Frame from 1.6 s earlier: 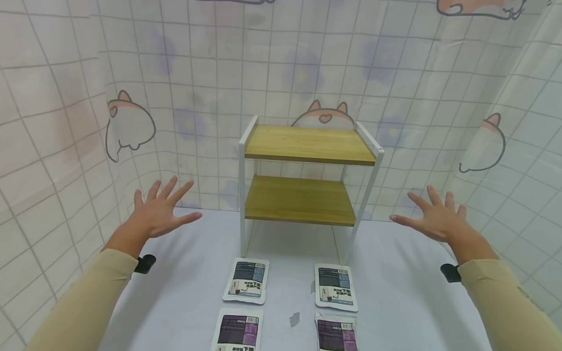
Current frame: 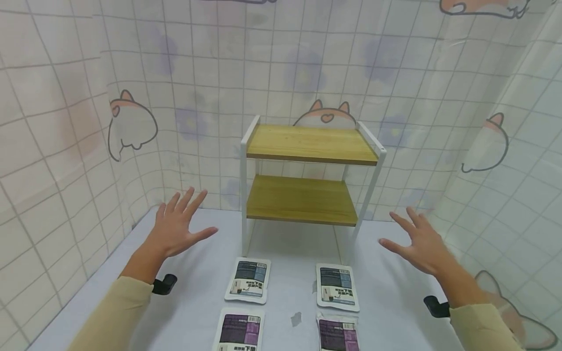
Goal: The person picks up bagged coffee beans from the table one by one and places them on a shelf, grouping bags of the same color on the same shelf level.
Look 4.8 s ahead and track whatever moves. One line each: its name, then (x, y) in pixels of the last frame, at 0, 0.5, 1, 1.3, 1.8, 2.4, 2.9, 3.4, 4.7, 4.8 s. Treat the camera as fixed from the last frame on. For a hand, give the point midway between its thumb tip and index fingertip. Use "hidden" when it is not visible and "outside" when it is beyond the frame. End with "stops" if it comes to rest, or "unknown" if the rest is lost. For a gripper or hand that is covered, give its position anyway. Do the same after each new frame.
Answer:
right hand: (381, 226) (374, 236) (359, 248) (354, 252) (343, 262) (338, 269) (337, 274) (335, 276) stops

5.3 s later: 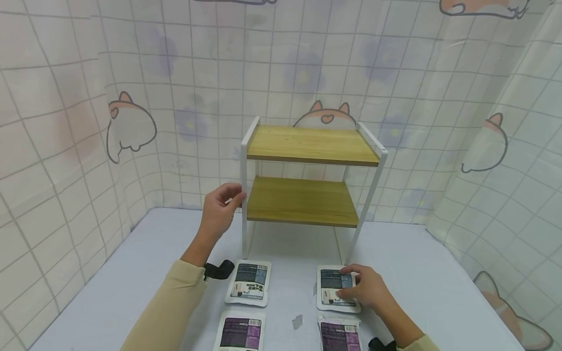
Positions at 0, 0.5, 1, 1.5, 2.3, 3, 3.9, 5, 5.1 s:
white coffee bag with blue-gray label: (337, 289) (337, 288) (337, 286) (337, 286) (336, 283) (333, 279) (333, 274) (335, 266) (336, 264)
right hand: (335, 279) (335, 279) (335, 278) (334, 278) (333, 275) (333, 270) (333, 267) (338, 257) (338, 256)

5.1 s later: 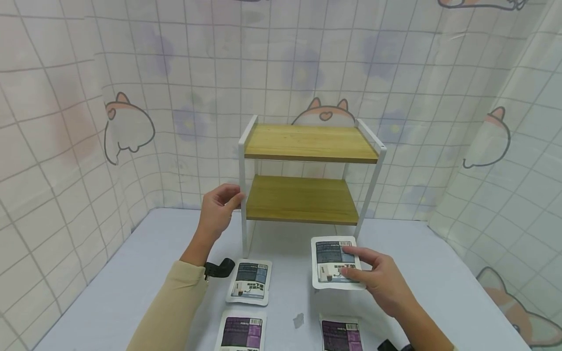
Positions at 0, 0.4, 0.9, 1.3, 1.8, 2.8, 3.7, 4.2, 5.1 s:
white coffee bag with blue-gray label: (336, 262) (339, 255) (338, 248) (338, 243) (339, 237) (341, 225) (346, 210) (349, 200) (352, 183)
right hand: (338, 254) (340, 247) (341, 241) (341, 235) (342, 231) (343, 220) (348, 205) (350, 195) (356, 179)

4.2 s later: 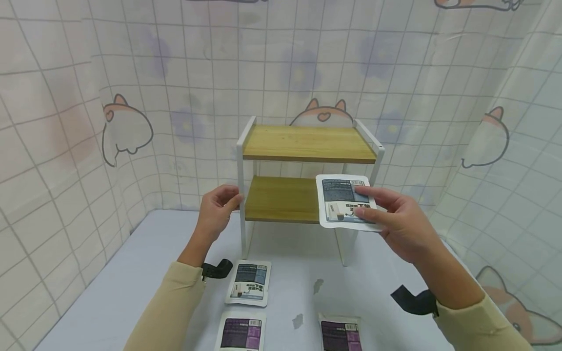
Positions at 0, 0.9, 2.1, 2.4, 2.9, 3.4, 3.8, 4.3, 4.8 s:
white coffee bag with blue-gray label: (347, 202) (350, 184) (348, 169) (348, 167) (347, 164) (347, 163) (346, 160) (346, 157) (344, 154)
right hand: (348, 197) (354, 180) (352, 165) (351, 162) (350, 163) (350, 165) (350, 163) (350, 160) (349, 157)

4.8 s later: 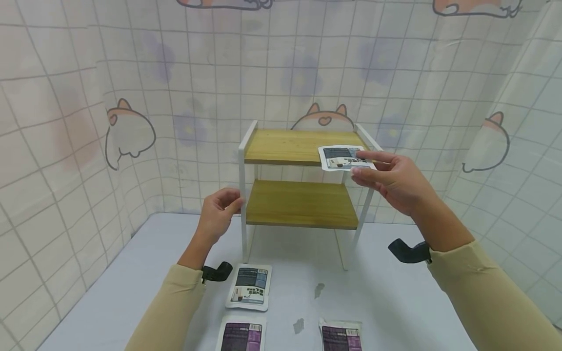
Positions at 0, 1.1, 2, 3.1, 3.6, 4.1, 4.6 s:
right hand: (350, 161) (348, 159) (348, 157) (347, 156) (347, 157) (346, 156) (340, 168)

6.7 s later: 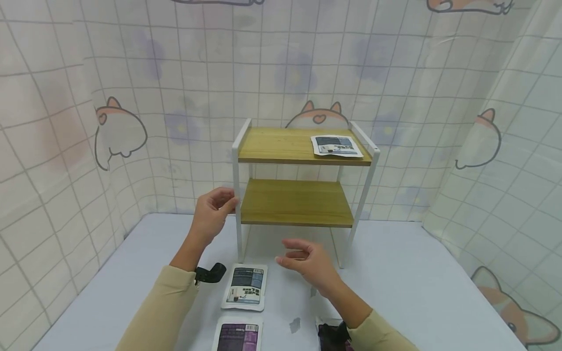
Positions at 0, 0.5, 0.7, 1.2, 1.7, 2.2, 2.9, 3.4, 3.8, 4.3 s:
right hand: (279, 247) (267, 257) (265, 260) (261, 267) (254, 275) (253, 275) (251, 276) stops

